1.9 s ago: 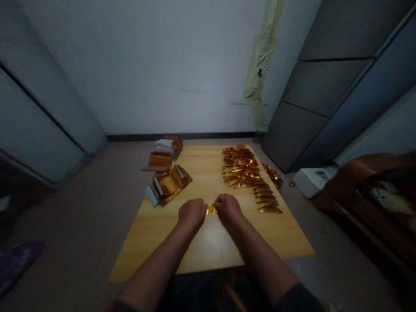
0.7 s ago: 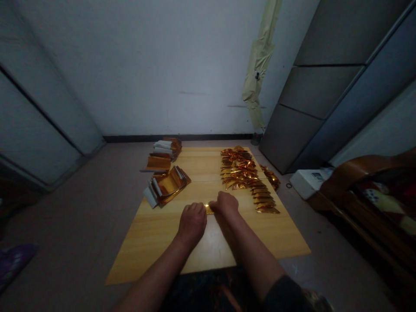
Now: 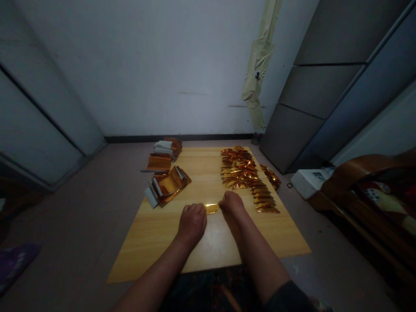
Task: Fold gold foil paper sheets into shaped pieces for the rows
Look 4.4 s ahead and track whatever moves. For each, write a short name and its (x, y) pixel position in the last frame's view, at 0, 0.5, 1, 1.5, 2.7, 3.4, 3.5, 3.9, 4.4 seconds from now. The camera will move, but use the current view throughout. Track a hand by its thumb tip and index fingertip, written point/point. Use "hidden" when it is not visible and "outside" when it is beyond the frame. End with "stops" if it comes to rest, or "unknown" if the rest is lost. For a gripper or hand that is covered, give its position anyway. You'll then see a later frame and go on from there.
left hand: (205, 213)/(206, 212) (205, 214)/(206, 212) (209, 213)/(210, 211) (202, 202)/(203, 203) stops
right hand: (221, 205)/(223, 203) (228, 204)/(226, 203) (213, 197)/(208, 197) (213, 200)/(210, 201) (213, 200)/(210, 202) (211, 205)/(211, 201) (214, 205)/(213, 200) (221, 203)/(220, 200) (226, 199)/(224, 198)

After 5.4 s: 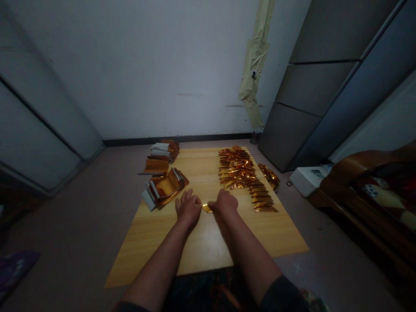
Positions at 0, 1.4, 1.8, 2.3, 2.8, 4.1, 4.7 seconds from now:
left hand: (199, 205)/(199, 206) (202, 207)/(205, 202) (202, 206)/(204, 208) (204, 206)/(207, 207) (204, 207)/(207, 209) (200, 204)/(204, 206) (205, 206)/(208, 207)
right hand: (209, 204)/(220, 195) (214, 208)/(216, 209) (210, 207)/(213, 208) stops

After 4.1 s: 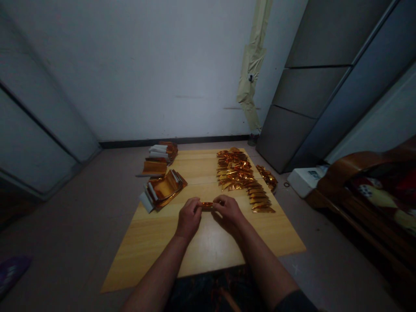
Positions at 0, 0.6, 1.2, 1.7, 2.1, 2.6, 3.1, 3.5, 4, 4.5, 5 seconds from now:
left hand: (199, 206)/(202, 207) (204, 208)/(207, 209) (204, 209)/(207, 211) (201, 209)/(205, 206) (197, 208)/(199, 199) (197, 206)/(201, 201) (198, 207)/(201, 199) (198, 205)/(200, 199) (197, 207)/(200, 197) (198, 209)/(200, 195) (198, 208)/(199, 193)

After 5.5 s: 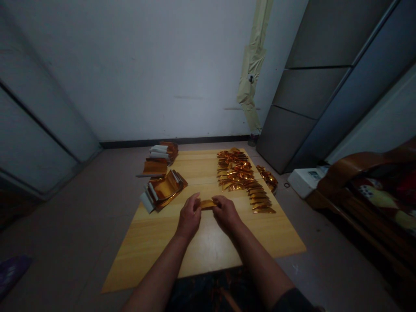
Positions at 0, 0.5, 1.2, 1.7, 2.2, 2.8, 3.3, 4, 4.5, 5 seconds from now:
folded gold foil piece: (207, 205) (206, 205) (204, 205) (202, 204) (201, 203) (202, 200) (206, 199) (206, 199) (206, 197) (216, 192)
left hand: (199, 207)/(199, 194) (199, 207)/(198, 195) (196, 207)/(199, 197) (198, 203)/(196, 193) (198, 204)/(194, 190) (201, 202)/(203, 207) (208, 203)/(206, 208) (205, 201)/(204, 208) (207, 199)/(206, 206) (209, 199)/(209, 207)
right hand: (217, 209)/(210, 198) (213, 207)/(208, 201) (212, 205)/(208, 204) (209, 206)/(205, 206) (206, 206)/(205, 206) (207, 201)/(206, 207) (210, 199)/(210, 203) (209, 202)/(211, 200) (212, 207)/(211, 200) (222, 199)/(219, 200)

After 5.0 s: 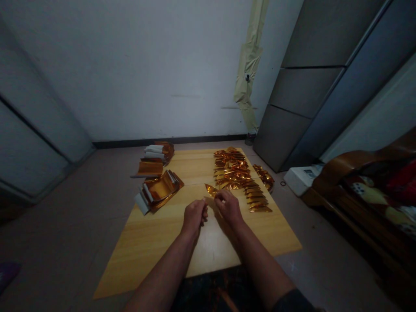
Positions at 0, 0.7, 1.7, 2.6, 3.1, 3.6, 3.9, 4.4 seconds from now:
folded gold foil piece: (213, 192) (250, 176) hidden hidden hidden hidden hidden hidden
white-backed gold foil sheet: (161, 188) (161, 188) (161, 188) (163, 181) (161, 183) (186, 182) (189, 193) (201, 216)
left hand: (206, 199)/(206, 207) (205, 206)/(204, 211) (189, 198)/(189, 198) (172, 184)/(174, 186) (173, 183)/(173, 189) (181, 188)/(176, 190) (189, 201)/(185, 202) (206, 234)/(200, 244)
right hand: (219, 199)/(216, 200) (250, 180)/(248, 177) (212, 209)/(207, 209) (212, 212)/(207, 212) (213, 211)/(207, 212) (196, 227)/(191, 227) (200, 201)/(199, 196) (210, 203)/(206, 189)

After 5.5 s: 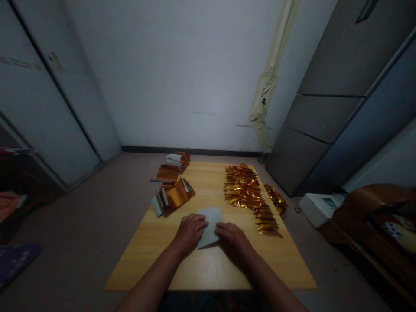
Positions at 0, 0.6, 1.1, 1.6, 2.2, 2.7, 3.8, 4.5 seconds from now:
white-backed gold foil sheet: (209, 227) (206, 217) stops
left hand: (202, 229)/(209, 225) (198, 221)/(206, 218) (201, 218)/(204, 214) (200, 218)/(203, 214) (201, 219)/(202, 216) (201, 219)/(202, 215) (202, 223)/(202, 213) (195, 223)/(201, 212)
right hand: (220, 239)/(212, 233) (216, 213)/(214, 216) (213, 211)/(214, 214) (214, 209)/(215, 212) (214, 208)/(215, 211) (216, 209)/(218, 208) (218, 223)/(217, 219) (226, 222)/(219, 213)

